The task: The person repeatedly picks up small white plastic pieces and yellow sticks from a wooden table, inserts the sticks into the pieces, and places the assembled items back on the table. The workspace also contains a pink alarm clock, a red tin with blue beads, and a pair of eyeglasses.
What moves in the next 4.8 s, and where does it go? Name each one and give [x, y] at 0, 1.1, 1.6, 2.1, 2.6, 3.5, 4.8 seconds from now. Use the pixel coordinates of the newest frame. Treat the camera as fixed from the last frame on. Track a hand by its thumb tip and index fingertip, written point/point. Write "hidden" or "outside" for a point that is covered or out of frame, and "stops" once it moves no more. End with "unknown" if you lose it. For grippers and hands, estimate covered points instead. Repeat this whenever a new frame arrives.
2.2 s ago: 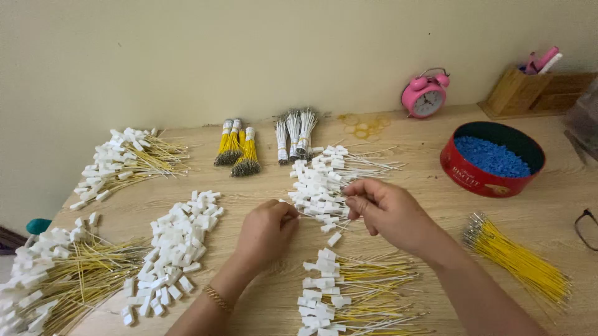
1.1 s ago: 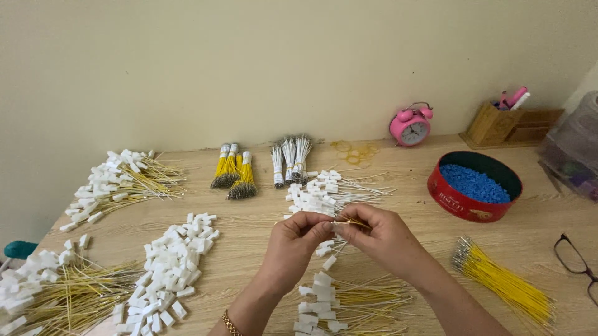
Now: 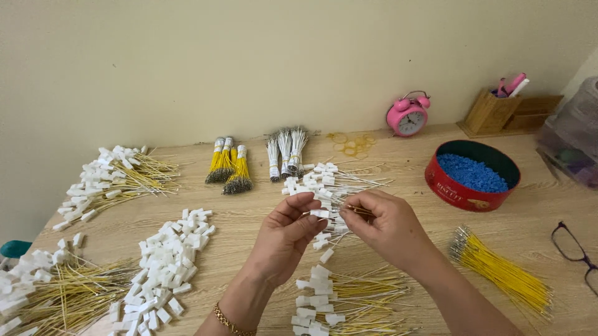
small bunch of yellow wires: [358, 210] [361, 216] [355, 213] [362, 204] [369, 195] [358, 212] [356, 213]
white plastic connector with wire: [320, 214] [322, 218] [328, 222] [328, 226] hidden hidden hidden
left hand: [313, 218]/[311, 199] [310, 216]/[313, 202] [318, 221]/[318, 206] [321, 228]/[320, 216] [294, 237]/[298, 225] [315, 215]/[319, 210] [316, 214]/[327, 212]
right hand: [345, 215]/[347, 213] [345, 224]/[346, 222] [344, 222]/[346, 224] [346, 212]/[344, 220] [358, 201]/[359, 203] [346, 216]/[344, 215] [345, 220]/[348, 221]

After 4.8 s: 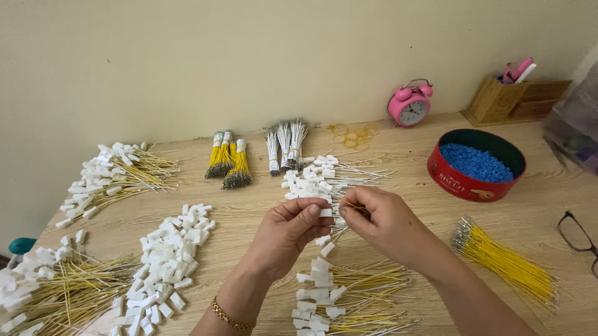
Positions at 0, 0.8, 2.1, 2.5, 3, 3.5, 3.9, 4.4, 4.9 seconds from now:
small bunch of yellow wires: [353, 205] [347, 205] [372, 191] [369, 196] [353, 211] [357, 208] [360, 206] [364, 203] [364, 203]
white plastic connector with wire: hidden hidden hidden [305, 223] [298, 199] [278, 169] [317, 199] [322, 205] [323, 206]
left hand: [314, 208]/[324, 205] [318, 206]/[328, 204] [320, 232]/[312, 223] [304, 234]/[304, 229] [295, 199]/[302, 197] [275, 176]/[278, 169] [307, 200]/[312, 194] [313, 207]/[320, 199] [314, 208]/[320, 200]
right hand: [343, 213]/[346, 214] [339, 213]/[343, 209] [360, 194]/[360, 192] [353, 202]/[353, 200] [337, 212]/[337, 213] [349, 199]/[346, 208] [343, 199]/[345, 194] [343, 203]/[346, 204] [346, 203]/[350, 204]

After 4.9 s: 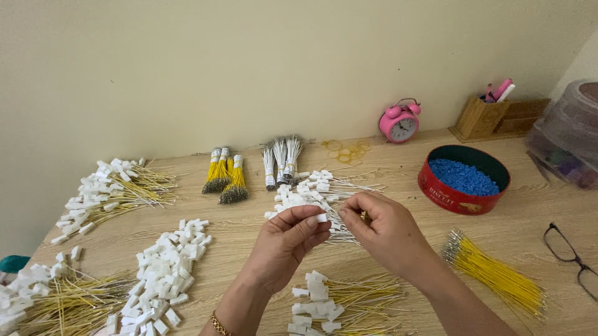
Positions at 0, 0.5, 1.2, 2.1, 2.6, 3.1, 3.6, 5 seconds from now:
handful of yellow wires: hidden hidden hidden [501, 249] [502, 215] [503, 205] [343, 217] [356, 209]
left hand: [312, 219]/[318, 212] [315, 221]/[321, 213] [313, 226]/[318, 220] [339, 289]/[343, 272] [331, 284]/[333, 268] [327, 248]/[328, 232] [330, 191]/[346, 183] [307, 215]/[312, 211]
right hand: [344, 215]/[347, 216] [343, 219]/[342, 219] [337, 220]/[341, 216] [493, 242]/[499, 241] [504, 220]/[500, 226] [504, 216]/[499, 222] [348, 229]/[343, 230] [340, 218]/[338, 221]

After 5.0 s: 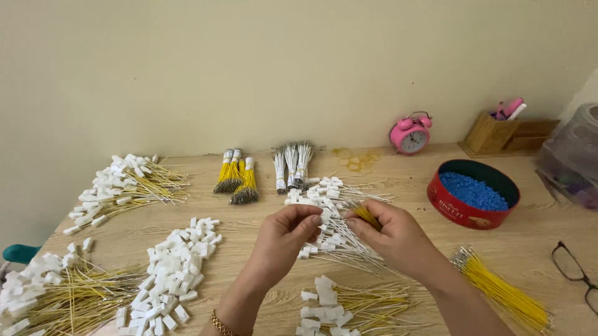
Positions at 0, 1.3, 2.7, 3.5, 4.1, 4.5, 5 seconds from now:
handful of yellow wires: [365, 215] [359, 222] [399, 182] [360, 223] [357, 225] [359, 224] [362, 223]
white plastic connector with wire: [320, 218] [334, 228] hidden hidden hidden hidden hidden
white plastic connector with wire: hidden hidden hidden [321, 245] [331, 236] [332, 237] [330, 233]
left hand: [317, 219]/[322, 215] [323, 223]/[332, 221] [338, 326]/[337, 312] [321, 253]/[317, 244] [327, 231]/[330, 233] [326, 231]/[330, 235] [323, 228]/[329, 231]
right hand: [350, 223]/[348, 226] [350, 230]/[358, 233] [393, 189]/[390, 190] [350, 232]/[352, 231] [343, 236]/[348, 237] [343, 233]/[344, 233] [347, 232]/[348, 237]

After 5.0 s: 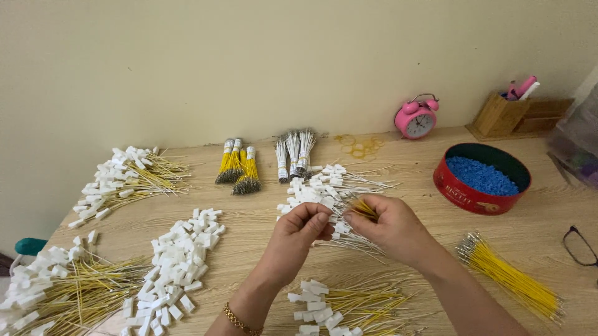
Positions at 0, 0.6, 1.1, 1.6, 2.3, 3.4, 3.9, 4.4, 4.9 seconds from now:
handful of yellow wires: [363, 209] [357, 214] [351, 215] [353, 210] [352, 207] [351, 210] [352, 214] stops
white plastic connector with wire: [331, 219] [328, 220] [327, 220] [325, 240] hidden hidden hidden hidden hidden
white plastic connector with wire: hidden hidden hidden hidden [309, 239] [330, 217] stops
left hand: [324, 215]/[330, 218] [326, 221]/[330, 211] [329, 222]/[330, 213] [326, 243]/[329, 234] [309, 242]/[305, 238] [326, 215]/[329, 218] stops

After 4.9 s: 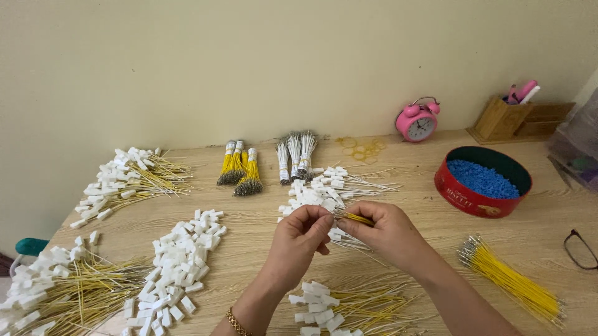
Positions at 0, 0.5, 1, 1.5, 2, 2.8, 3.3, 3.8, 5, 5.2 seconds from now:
handful of yellow wires: [357, 217] [364, 211] [362, 212] [355, 216] [349, 214] [387, 182] [375, 191] [360, 207] [356, 216] [357, 203]
white plastic connector with wire: hidden hidden hidden hidden hidden hidden [337, 186] [333, 213] [339, 219] [337, 224]
left hand: [329, 218]/[332, 221] [317, 213]/[325, 207] [314, 211]/[324, 212] [320, 215]/[325, 216] [323, 216]/[328, 217] [329, 194]/[336, 187] [337, 189]/[334, 182] [326, 212]/[334, 206] [330, 217]/[337, 216] [330, 223]/[337, 221]
right hand: [340, 224]/[343, 227] [349, 218]/[350, 218] [347, 220]/[350, 217] [343, 223]/[349, 220] [342, 220]/[346, 224] [381, 190]/[380, 187] [370, 198]/[365, 201] [354, 217]/[352, 214] [350, 223]/[349, 218] [358, 214]/[356, 215]

